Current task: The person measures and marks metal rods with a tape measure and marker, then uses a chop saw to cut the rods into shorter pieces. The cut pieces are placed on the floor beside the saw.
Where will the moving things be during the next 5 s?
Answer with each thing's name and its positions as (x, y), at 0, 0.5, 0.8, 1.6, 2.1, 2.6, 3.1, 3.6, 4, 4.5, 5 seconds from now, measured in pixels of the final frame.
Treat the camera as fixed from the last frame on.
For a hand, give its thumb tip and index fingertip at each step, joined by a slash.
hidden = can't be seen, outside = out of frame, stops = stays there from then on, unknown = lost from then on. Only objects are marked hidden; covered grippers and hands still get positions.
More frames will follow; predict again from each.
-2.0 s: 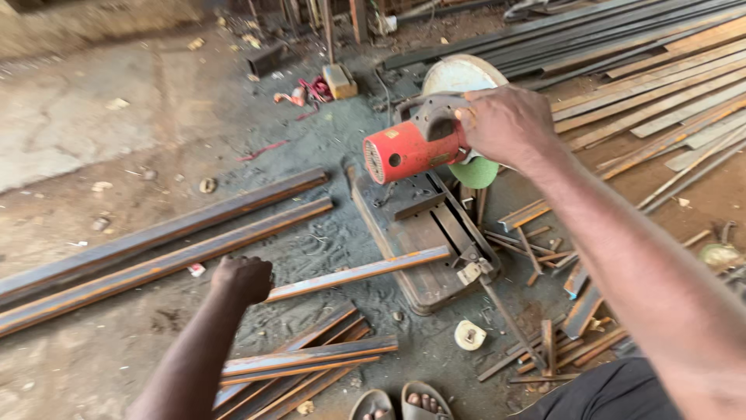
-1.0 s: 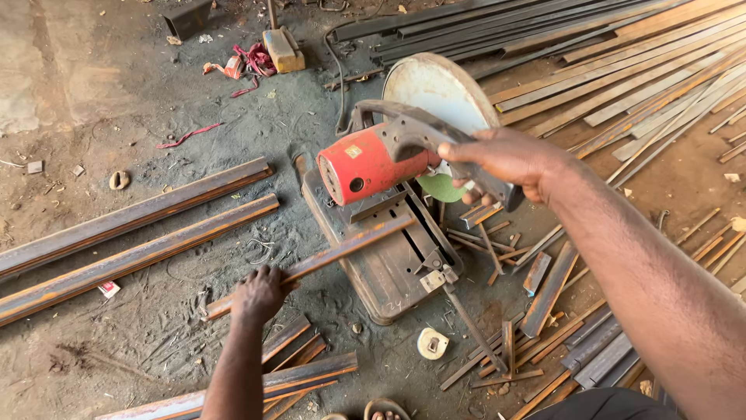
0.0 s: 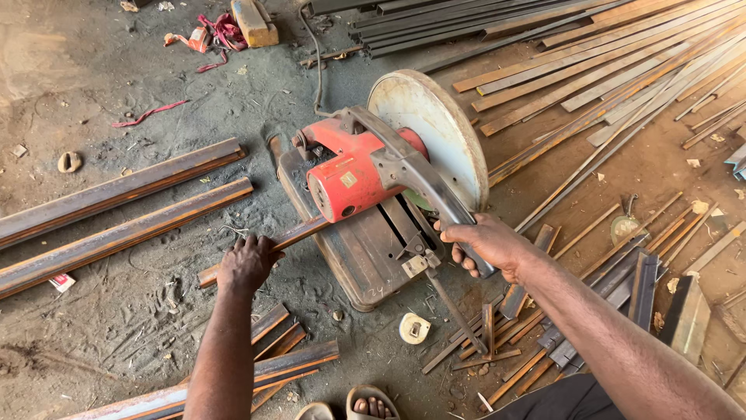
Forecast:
right hand: (447, 236)/(443, 232) (445, 238)/(442, 238) (446, 237)/(441, 238) (447, 238)/(442, 238) (446, 241)/(442, 240) (445, 240)/(441, 239) (447, 247)/(440, 240) (448, 250)/(439, 242) (447, 252)/(439, 242) stops

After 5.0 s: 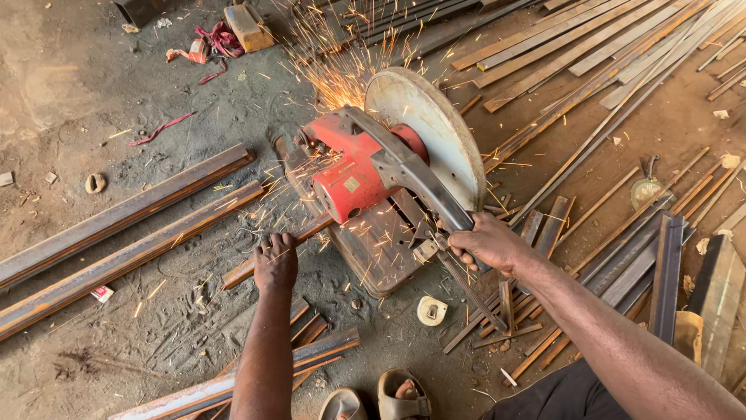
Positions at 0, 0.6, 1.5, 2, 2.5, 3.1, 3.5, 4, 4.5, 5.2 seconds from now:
red chop saw with pivoting cutting head: (387, 163) (387, 165) (388, 168) (388, 170) (388, 171) (388, 171) (389, 172) (385, 148) (389, 157) (387, 160)
left hand: (288, 248)/(283, 243) (290, 249)/(286, 242) (289, 248)/(285, 243) (288, 251)/(285, 239) (289, 250)/(285, 244) (289, 250)/(285, 245) (290, 251)/(286, 244) (293, 249)/(287, 240) (310, 241)/(288, 238) (300, 240)/(288, 235)
right hand: (451, 243)/(444, 228) (451, 244)/(441, 229) (450, 248)/(441, 233) (451, 249)/(443, 232) (451, 253)/(443, 237) (452, 253)/(441, 236) (453, 253)/(441, 236) (450, 207)/(446, 193) (458, 222)/(444, 210) (454, 233)/(446, 221)

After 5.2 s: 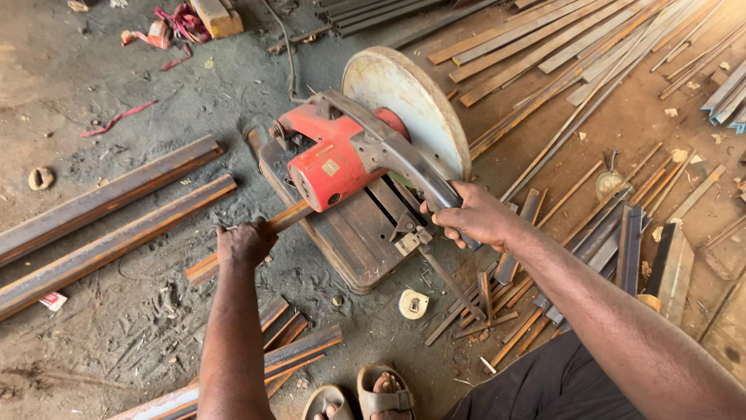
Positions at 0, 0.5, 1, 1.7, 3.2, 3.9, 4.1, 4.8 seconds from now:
short rusty angle iron: (286, 218) (287, 218) (286, 217) (287, 218) (287, 216) (287, 222) (275, 244) (273, 255)
red chop saw with pivoting cutting head: (369, 147) (369, 148) (370, 147) (369, 149) (369, 151) (361, 123) stops
left hand: (276, 231)/(263, 226) (278, 235)/(263, 230) (279, 237)/(264, 231) (277, 234)/(265, 232) (277, 237)/(264, 229) (268, 247)/(261, 234) (240, 272)/(234, 248) (272, 254)/(283, 257)
right hand: (437, 220)/(429, 209) (435, 222)/(427, 212) (436, 222)/(427, 211) (437, 226)/(426, 212) (435, 230)/(425, 218) (431, 169)/(433, 144) (419, 96)/(429, 87) (443, 4)/(441, 37)

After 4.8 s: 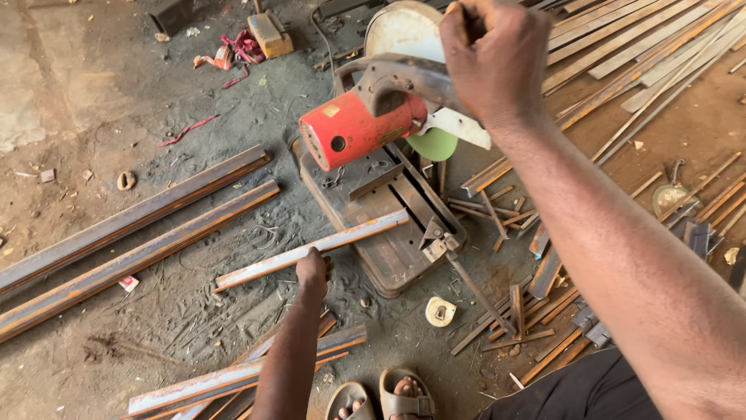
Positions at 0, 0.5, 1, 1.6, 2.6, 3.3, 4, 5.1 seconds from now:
short rusty angle iron: (312, 249) (232, 269) (287, 275) (315, 262) (326, 217) stops
red chop saw with pivoting cutting head: (385, 110) (392, 112) (395, 106) (387, 109) (392, 141) (394, 144) stops
left hand: (312, 247)/(322, 250) (224, 249)/(228, 265) (299, 266)/(289, 272) (295, 299)/(282, 283) (310, 241)/(285, 232) (309, 239)/(285, 226) (302, 239)/(285, 230) (306, 236)/(286, 218)
right hand: (461, 3)/(460, 33) (452, 14)/(456, 20) (422, 56)/(446, 49) (417, 69)/(441, 72) (447, 200)/(450, 190) (444, 200)/(451, 188) (445, 203)/(450, 190) (449, 209)/(450, 193)

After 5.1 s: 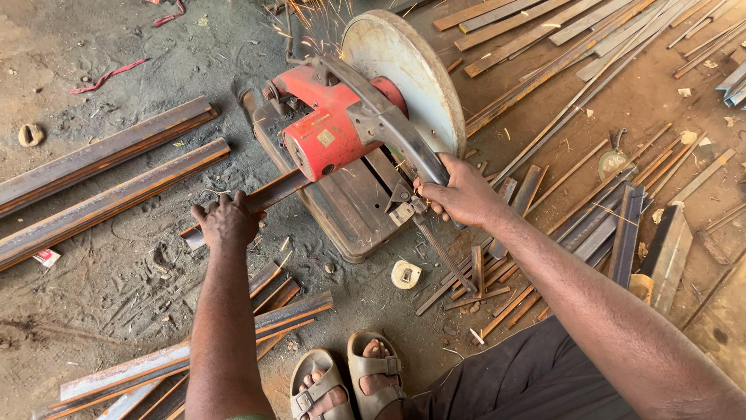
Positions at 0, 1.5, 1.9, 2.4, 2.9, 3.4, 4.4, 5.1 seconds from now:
red chop saw with pivoting cutting head: (366, 117) (367, 120) (368, 122) (368, 122) (369, 124) (366, 123) (367, 125) (360, 89)
left hand: (262, 211)/(238, 191) (262, 212)/(241, 194) (265, 214)/(241, 195) (264, 212)/(242, 193) (266, 213)/(243, 196) (263, 212)/(241, 197) (264, 212)/(241, 196) (248, 212)/(255, 197)
right hand: (421, 188)/(422, 170) (427, 202)/(423, 175) (427, 203)/(423, 177) (428, 204)/(427, 172) (428, 208)/(427, 171) (424, 205)/(421, 177) (425, 206)/(421, 181) (425, 147)/(417, 121)

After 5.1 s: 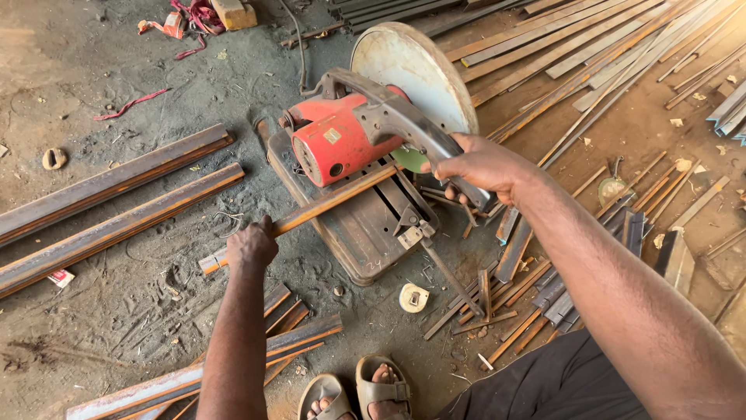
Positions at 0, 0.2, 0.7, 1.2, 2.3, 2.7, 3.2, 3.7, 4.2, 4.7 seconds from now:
red chop saw with pivoting cutting head: (375, 121) (374, 130) (376, 138) (375, 140) (375, 143) (376, 144) (375, 145) (376, 146) stops
left hand: (261, 236)/(268, 222) (267, 228)/(266, 227) (263, 223)/(258, 236) (259, 224)/(256, 237) (262, 224)/(255, 229) stops
right hand: (437, 174)/(428, 150) (437, 187)/(434, 165) (438, 205)/(433, 187) (438, 210)/(434, 190) (436, 216)/(428, 194) (436, 216)/(427, 194) (436, 219)/(429, 191) (435, 220)/(428, 199) (436, 224)/(428, 200) (437, 227)/(431, 195)

